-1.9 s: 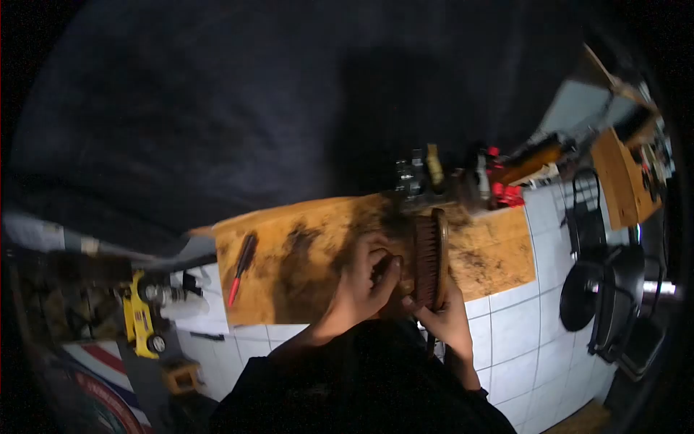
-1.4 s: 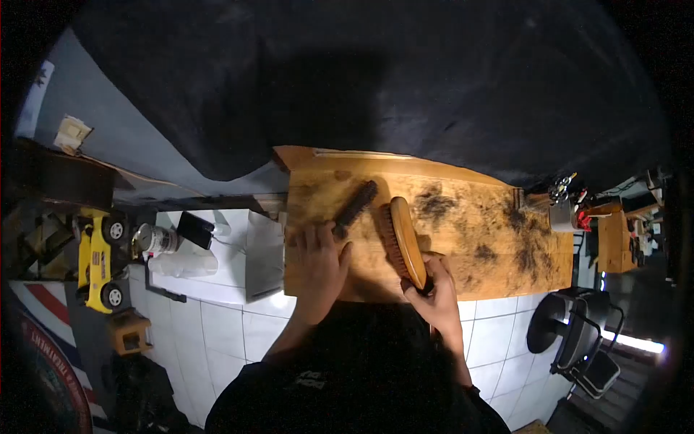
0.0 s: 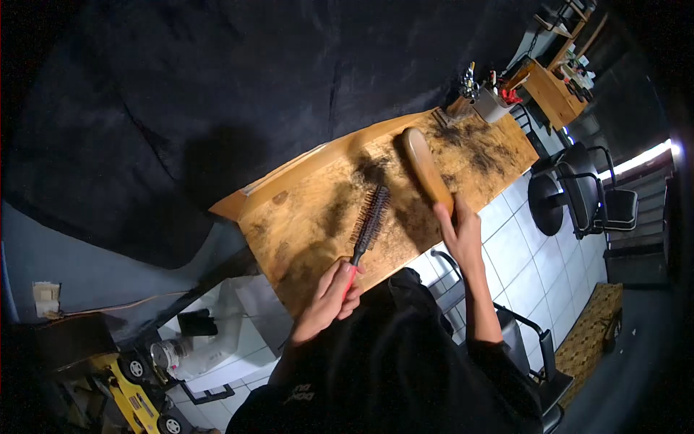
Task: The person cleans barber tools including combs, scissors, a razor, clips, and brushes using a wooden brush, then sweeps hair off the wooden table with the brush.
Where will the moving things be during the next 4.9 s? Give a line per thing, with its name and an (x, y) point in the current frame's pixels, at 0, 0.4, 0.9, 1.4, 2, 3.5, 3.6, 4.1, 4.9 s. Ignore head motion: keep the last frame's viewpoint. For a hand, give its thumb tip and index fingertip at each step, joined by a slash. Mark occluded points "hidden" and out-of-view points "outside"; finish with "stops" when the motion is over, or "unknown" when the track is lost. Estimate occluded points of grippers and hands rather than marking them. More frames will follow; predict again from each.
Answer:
wooden cleaning brush: (427, 171) (429, 177) (439, 175) (415, 178) (346, 203) (338, 276) (344, 254) (361, 249) (473, 185)
round hairbrush with red handle: (365, 231) (370, 237) (372, 250) (354, 247) (280, 261) (321, 243) (326, 233) (348, 226) (392, 235)
left hand: (350, 265)/(361, 276) (354, 267)/(372, 264) (355, 275)/(365, 277) (342, 274)/(348, 283) (298, 282)/(308, 286) (317, 274)/(323, 278) (314, 273)/(321, 277) (331, 271)/(333, 271) (369, 260)/(375, 268)
right hand: (427, 212)/(443, 212) (435, 209)/(455, 208) (438, 211)/(455, 214) (415, 214)/(434, 217) (353, 242)/(373, 227) (354, 297)/(365, 265) (358, 281)/(374, 258) (377, 276)/(394, 256) (429, 238)/(442, 215)

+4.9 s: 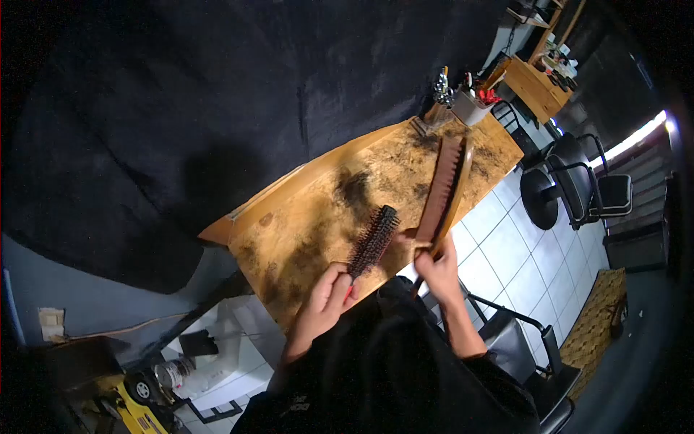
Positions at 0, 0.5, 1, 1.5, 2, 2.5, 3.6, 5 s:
wooden cleaning brush: (449, 193) (359, 250) (438, 203) (452, 204) (520, 144) (510, 126) (431, 148) (150, 353)
round hairbrush with red handle: (368, 252) (382, 238) (371, 207) (419, 194) (465, 172) (468, 114) (488, 82) (488, 82)
left hand: (349, 276)/(356, 283) (362, 266)/(348, 235) (332, 219)/(350, 210) (401, 202)/(428, 214) (459, 167)/(476, 181) (479, 113)/(460, 97) (411, 157)/(404, 140) (153, 356)/(159, 356)
right hand: (407, 251)/(420, 227) (389, 295)/(400, 244) (437, 241)/(454, 214) (466, 227)/(474, 199) (515, 164)/(516, 159) (512, 145)/(511, 142) (445, 176)/(445, 154) (163, 355)/(160, 344)

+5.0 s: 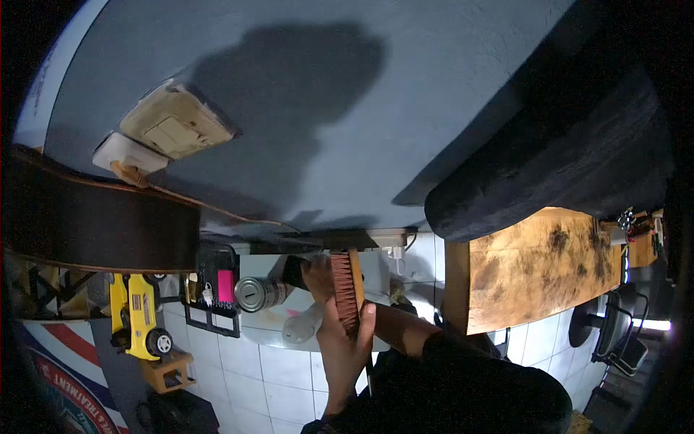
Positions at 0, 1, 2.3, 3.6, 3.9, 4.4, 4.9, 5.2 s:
wooden cleaning brush: (349, 292) (436, 281) (520, 256) (601, 280) (599, 291) (532, 318) (563, 283) (528, 256)
left hand: (373, 304)/(352, 299) (459, 301)/(430, 274) (497, 278)/(488, 256) (572, 270)/(564, 254) (575, 260)/(565, 244) (533, 278)/(514, 255) (513, 265)/(512, 253) (521, 258)/(517, 243)
right hand: (303, 284)/(299, 266) (459, 249)/(443, 242) (531, 291)/(533, 268) (596, 313)/(600, 299) (594, 319)/(600, 302) (537, 342)/(537, 329) (559, 321)/(556, 313) (530, 298)/(528, 296)

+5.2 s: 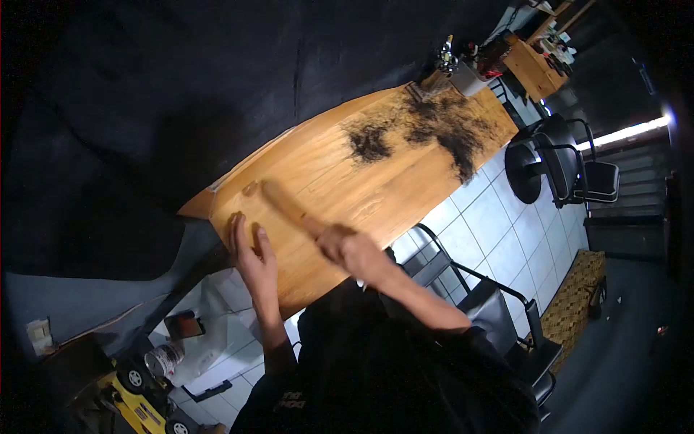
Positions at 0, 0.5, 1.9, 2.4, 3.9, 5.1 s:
wooden cleaning brush: (291, 208) (342, 178) (525, 111) (537, 137) (513, 136) (497, 122)
tool stand with scissors and yellow razor: (436, 74) (436, 74) (479, 127) (497, 119) (521, 163) (503, 180)
left hand: (258, 228)/(245, 217) (345, 167)/(328, 142) (484, 137)/(479, 126) (506, 129)/(500, 124) (519, 173)/(522, 159) (494, 188)/(513, 173)
right hand: (329, 248)/(327, 246) (365, 207)/(359, 196) (532, 141)/(533, 124) (534, 167)/(539, 154) (532, 167)/(529, 150) (527, 141)/(512, 121)

